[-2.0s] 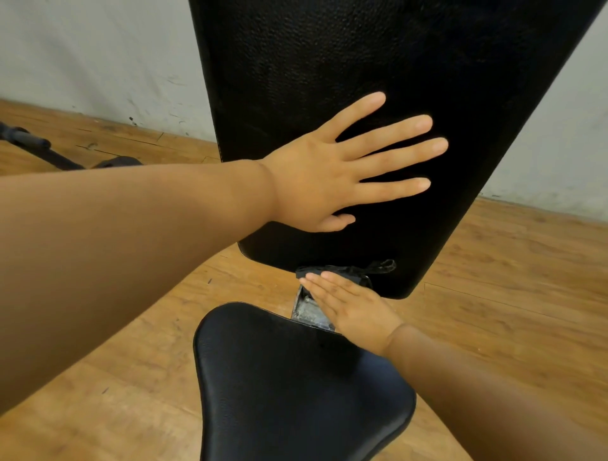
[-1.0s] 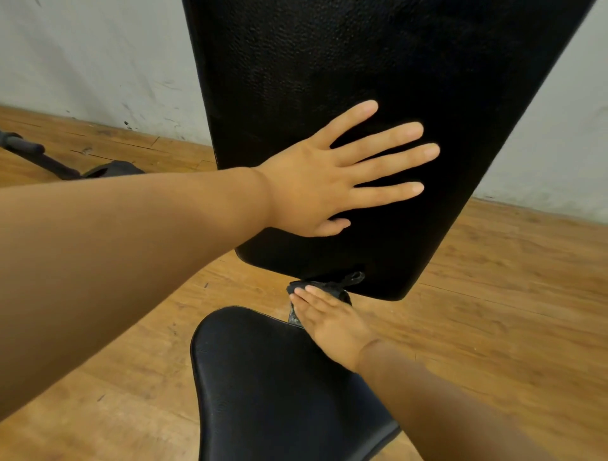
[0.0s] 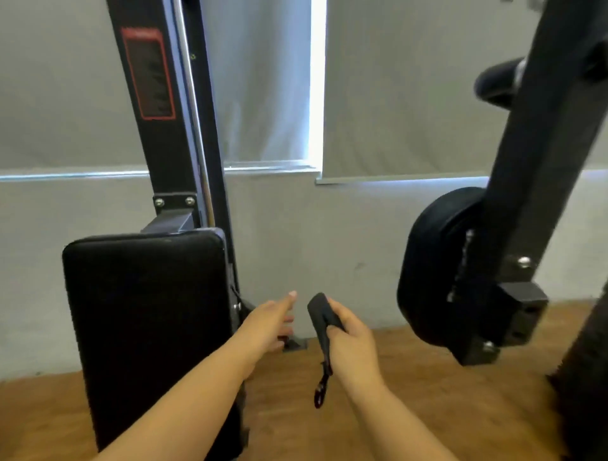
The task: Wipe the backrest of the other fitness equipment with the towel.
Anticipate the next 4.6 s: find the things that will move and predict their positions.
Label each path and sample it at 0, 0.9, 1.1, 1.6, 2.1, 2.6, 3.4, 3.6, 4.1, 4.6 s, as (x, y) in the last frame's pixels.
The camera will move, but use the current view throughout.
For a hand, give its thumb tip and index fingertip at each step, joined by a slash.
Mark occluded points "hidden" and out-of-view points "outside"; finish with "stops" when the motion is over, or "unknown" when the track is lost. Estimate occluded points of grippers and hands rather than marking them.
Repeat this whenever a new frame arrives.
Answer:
dark gray towel with loop: (325, 321) hidden hidden hidden hidden hidden hidden hidden outside outside

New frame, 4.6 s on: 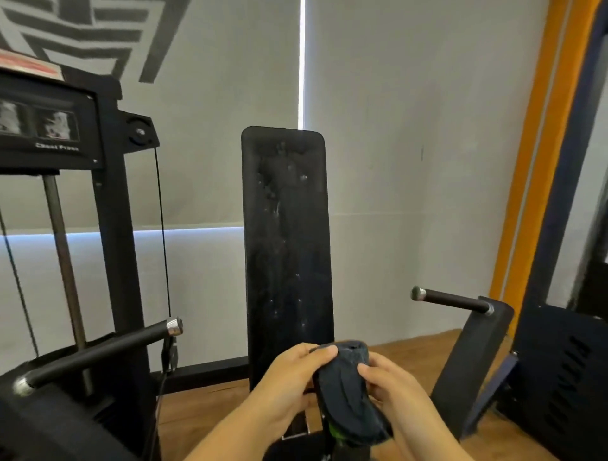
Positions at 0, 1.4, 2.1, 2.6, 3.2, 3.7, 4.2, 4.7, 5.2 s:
dark gray towel with loop: (348, 394) (314, 213) (295, 153) (274, 127) (248, 137) (252, 142) (262, 143) (271, 143) (284, 146)
left hand: (335, 347)/(342, 354) (280, 180)/(271, 172) (283, 165)/(269, 139) (283, 170)/(268, 144) (281, 174)/(261, 151) stops
right hand: (352, 366)/(340, 362) (320, 201)/(310, 198) (298, 141)/(294, 139) (275, 126)/(274, 121) (255, 142)/(240, 130) (257, 142)/(242, 134) (267, 149)/(256, 141) (277, 150)/(268, 141) (290, 154)/(283, 143)

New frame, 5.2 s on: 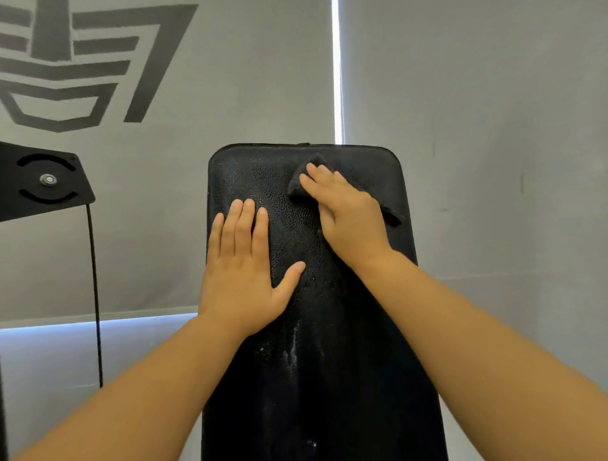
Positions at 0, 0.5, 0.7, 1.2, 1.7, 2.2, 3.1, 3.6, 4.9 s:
dark gray towel with loop: (310, 183) (333, 177) (341, 162) (361, 172) (383, 170) (364, 197) (346, 217) (339, 209) (303, 239)
left hand: (297, 256)/(255, 207) (297, 258)/(253, 209) (297, 258)/(254, 209) (297, 259)/(254, 210) (299, 258)/(256, 210) (301, 257)/(258, 195) (289, 234)/(274, 178) (282, 225)/(277, 175) (270, 210)/(278, 177)
right hand: (325, 200)/(306, 176) (349, 192)/(331, 169) (356, 175)/(338, 155) (377, 183)/(361, 162) (395, 181)/(381, 160) (376, 214)/(363, 190) (359, 239)/(345, 214) (349, 233)/(335, 208) (316, 257)/(297, 234)

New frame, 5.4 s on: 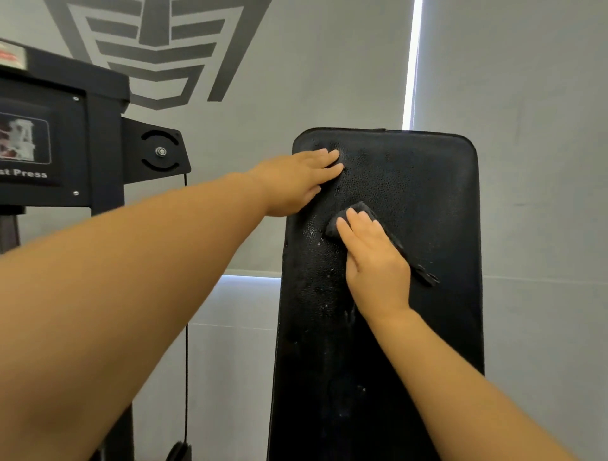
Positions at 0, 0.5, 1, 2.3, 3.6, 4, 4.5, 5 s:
dark gray towel with loop: (350, 222) (349, 228) (339, 219) (305, 236) (345, 271) (304, 302) (310, 320) (332, 317)
left hand: (319, 180)/(342, 156) (350, 188)/(363, 139) (347, 179)/(365, 140) (353, 180)/(365, 141) (360, 220)/(362, 176) stops
right hand: (360, 239)/(345, 216) (360, 246)/(346, 222) (349, 239)/(338, 214) (310, 247)/(295, 230) (310, 271)/(296, 260) (315, 309)/(293, 296) (323, 331)/(302, 316) (344, 330)/(324, 313)

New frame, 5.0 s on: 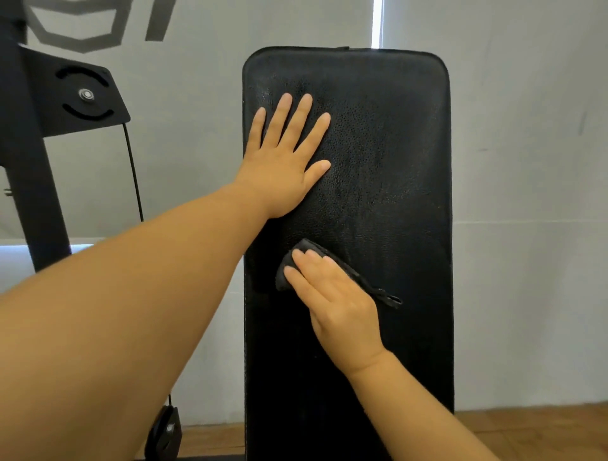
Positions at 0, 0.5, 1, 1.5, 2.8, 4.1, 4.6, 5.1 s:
dark gray towel with loop: (301, 261) (307, 250) (333, 273) (359, 237) (409, 251) (408, 286) (395, 311) (370, 324)
left hand: (325, 156)/(323, 106) (327, 171)/(322, 120) (326, 172)/(321, 124) (327, 171)/(322, 121) (326, 173)/(320, 126) (340, 240)/(351, 198) stops
right hand: (315, 272)/(293, 259) (318, 256)/(297, 246) (347, 286)/(325, 269) (375, 254)/(355, 233) (425, 264)/(406, 244) (425, 302)/(406, 282) (407, 330)/(390, 308) (382, 342)/(367, 320)

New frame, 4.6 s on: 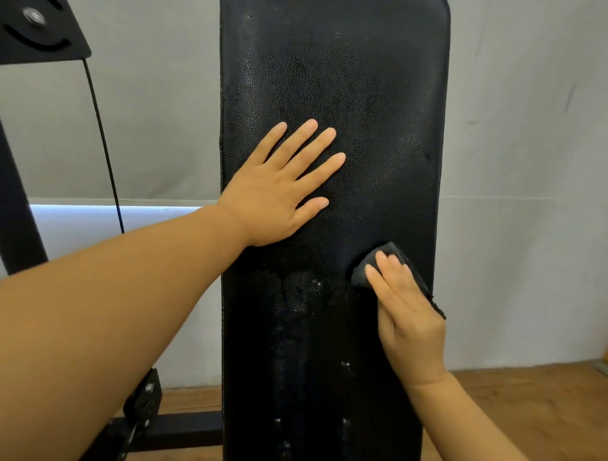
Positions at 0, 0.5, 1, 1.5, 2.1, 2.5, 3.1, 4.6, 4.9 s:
dark gray towel with loop: (378, 266) (352, 280) (339, 273) (326, 271) (294, 280) (285, 271) (288, 276) (255, 323) (243, 347)
left hand: (326, 190)/(337, 146) (325, 191)/(338, 146) (323, 205)/(332, 163) (323, 217)/(335, 170) (323, 214)/(338, 165) (322, 214)/(339, 166) (323, 214)/(338, 165) (315, 248)/(329, 196) (317, 254)/(329, 199)
right hand: (389, 285)/(373, 263) (363, 297)/(349, 275) (348, 292)/(335, 269) (336, 292)/(322, 270) (304, 298)/(288, 276) (289, 277)/(271, 255) (257, 269)/(235, 258) (244, 336)/(226, 320) (244, 353)/(226, 339)

